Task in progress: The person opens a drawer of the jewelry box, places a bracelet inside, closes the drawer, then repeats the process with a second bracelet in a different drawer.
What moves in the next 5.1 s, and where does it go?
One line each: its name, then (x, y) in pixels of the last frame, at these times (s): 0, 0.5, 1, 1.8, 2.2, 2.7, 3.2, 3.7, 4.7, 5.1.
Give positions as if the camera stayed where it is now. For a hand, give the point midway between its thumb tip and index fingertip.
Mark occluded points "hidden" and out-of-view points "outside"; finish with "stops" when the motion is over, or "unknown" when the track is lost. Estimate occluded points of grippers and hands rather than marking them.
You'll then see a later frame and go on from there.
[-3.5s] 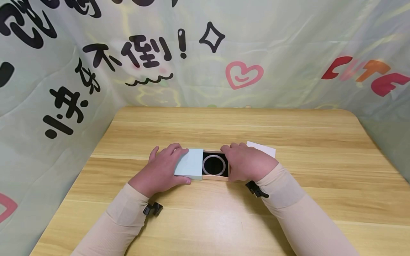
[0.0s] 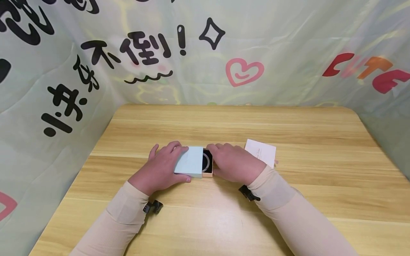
light blue jewelry box: (190, 161) (190, 162) (189, 161) (189, 161) (189, 161) (189, 161) (189, 161) (188, 161) (187, 155) (185, 152)
right hand: (215, 163) (212, 161) (210, 162) (208, 164) (207, 163) (206, 163) (205, 164) (205, 164) (203, 157) (201, 158)

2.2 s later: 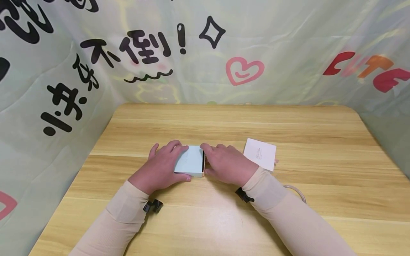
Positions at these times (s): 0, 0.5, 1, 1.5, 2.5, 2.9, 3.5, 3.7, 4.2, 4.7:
light blue jewelry box: (189, 161) (189, 160) (189, 160) (189, 160) (187, 154) (185, 151) (185, 152) (185, 153) (189, 152) (189, 152)
right hand: (207, 163) (206, 163) (205, 163) (205, 164) (203, 157) (201, 157) (201, 158) (201, 158) (210, 155) (237, 150)

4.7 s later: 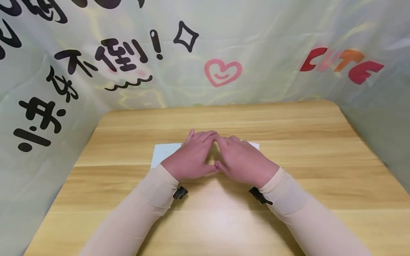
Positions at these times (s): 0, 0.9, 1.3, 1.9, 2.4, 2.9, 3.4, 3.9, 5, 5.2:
pale pink jewelry box: (254, 146) (234, 157) (235, 156) (232, 157) (227, 160) (218, 165) (208, 167) (200, 168) stops
left hand: (225, 154) (245, 156) (245, 156) (242, 155) (231, 161) (219, 166) (207, 170) (198, 169) (197, 174) (197, 174)
right hand: (218, 152) (240, 151) (240, 150) (237, 151) (234, 154) (231, 156) (229, 158) (226, 161) (221, 176) (221, 176)

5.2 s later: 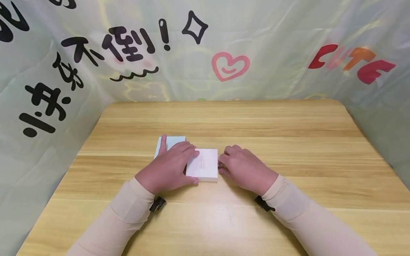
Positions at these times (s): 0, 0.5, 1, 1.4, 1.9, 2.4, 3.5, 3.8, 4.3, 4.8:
right hand: (225, 171) (225, 168) (226, 167) (226, 168) (227, 168) (228, 168) (230, 167) (231, 167) (233, 168) (236, 168)

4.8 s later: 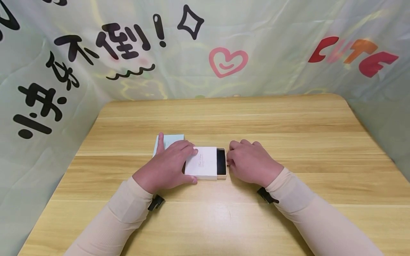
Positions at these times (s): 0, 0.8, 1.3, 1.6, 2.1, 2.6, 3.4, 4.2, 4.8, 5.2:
right hand: (235, 165) (243, 165) (247, 165) (249, 165) (251, 166) (254, 166) (255, 164) (254, 163) (260, 164) (263, 166)

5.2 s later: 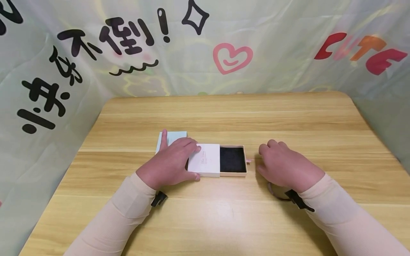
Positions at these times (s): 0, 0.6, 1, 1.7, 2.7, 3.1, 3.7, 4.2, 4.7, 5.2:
pinkish bangle bracelet: (279, 190) (279, 190) (279, 190) (279, 190) (276, 189) (276, 189) (276, 189) (272, 183) (265, 176) (262, 173)
right hand: (267, 164) (270, 171) (272, 177) (274, 190) (273, 192) (274, 192) (273, 193) (269, 187) (263, 178) (259, 173)

